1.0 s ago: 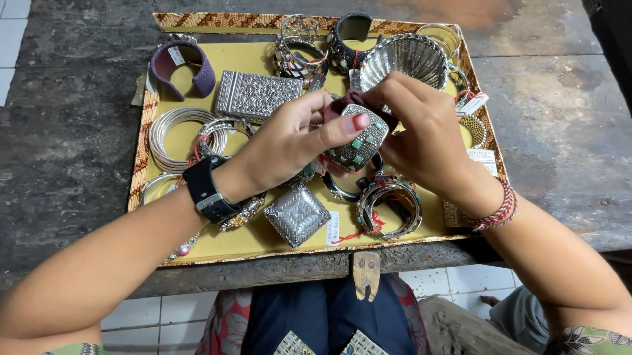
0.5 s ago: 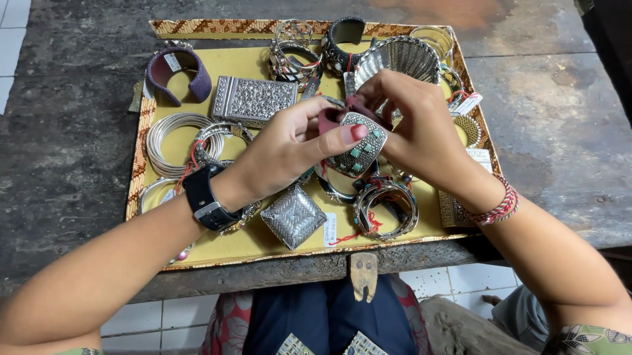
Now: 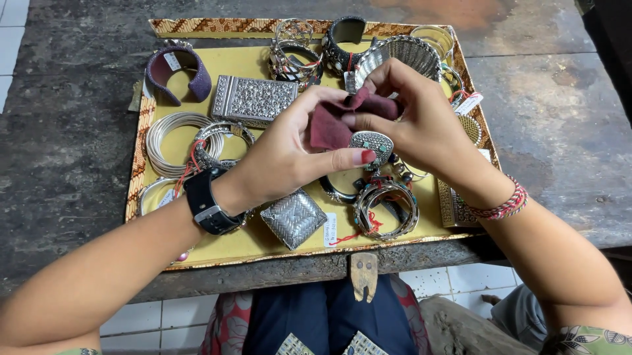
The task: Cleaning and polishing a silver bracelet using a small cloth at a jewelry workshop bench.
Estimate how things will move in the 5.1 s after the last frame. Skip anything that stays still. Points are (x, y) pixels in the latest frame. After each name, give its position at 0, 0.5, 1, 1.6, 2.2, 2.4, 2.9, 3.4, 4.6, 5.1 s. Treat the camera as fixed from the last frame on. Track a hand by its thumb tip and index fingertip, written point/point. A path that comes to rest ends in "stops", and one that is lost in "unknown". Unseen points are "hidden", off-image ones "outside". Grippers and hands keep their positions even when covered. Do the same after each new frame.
silver cuff bracelet with turquoise stones: (361, 134) (358, 118) (362, 125) (362, 125) (364, 125) (358, 118) (359, 118) (358, 118) (340, 95) (358, 129)
maroon polishing cloth: (348, 116) (338, 104) (350, 127) (360, 121) (358, 121) (352, 117) (356, 117) (346, 113) (395, 88) (361, 117)
left hand: (363, 157)/(355, 103) (359, 145)/(344, 89) (366, 170)/(348, 91) (367, 171)/(349, 87) (369, 168)/(351, 91) (366, 163)/(345, 83) (365, 161)/(344, 85) (366, 163)/(345, 85) (352, 138)/(322, 70) (364, 171)/(352, 93)
right hand: (347, 120)/(360, 101) (353, 103)/(362, 86) (347, 125)/(371, 120) (350, 109)/(370, 110) (348, 116)/(362, 114) (349, 120)/(354, 107) (351, 113)/(351, 112) (363, 101)/(368, 105) (392, 75)/(384, 74) (340, 122)/(373, 115)

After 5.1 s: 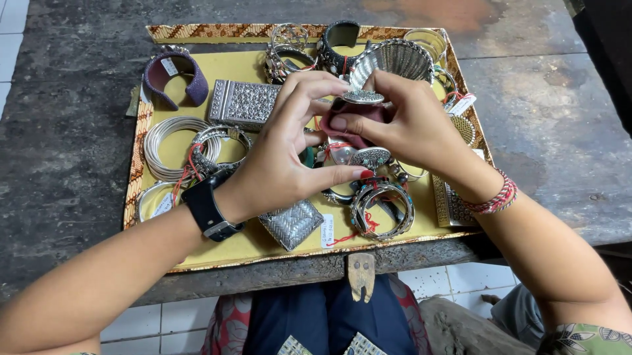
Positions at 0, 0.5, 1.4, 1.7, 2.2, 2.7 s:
silver cuff bracelet with turquoise stones: (354, 130) (350, 123) (347, 117) (348, 120) (349, 119) (334, 102)
maroon polishing cloth: (357, 118) (357, 116) (379, 124) (371, 118) (368, 109) (368, 110)
left hand: (360, 172)/(347, 95) (360, 168)/(343, 93) (355, 153)/(335, 86) (349, 146)/(337, 92) (350, 143)/(339, 86) (332, 111)/(326, 78)
right hand: (337, 124)/(369, 117) (338, 121)/(363, 114) (355, 91)/(382, 101) (343, 109)/(373, 114) (354, 92)/(382, 91) (361, 101)/(341, 87)

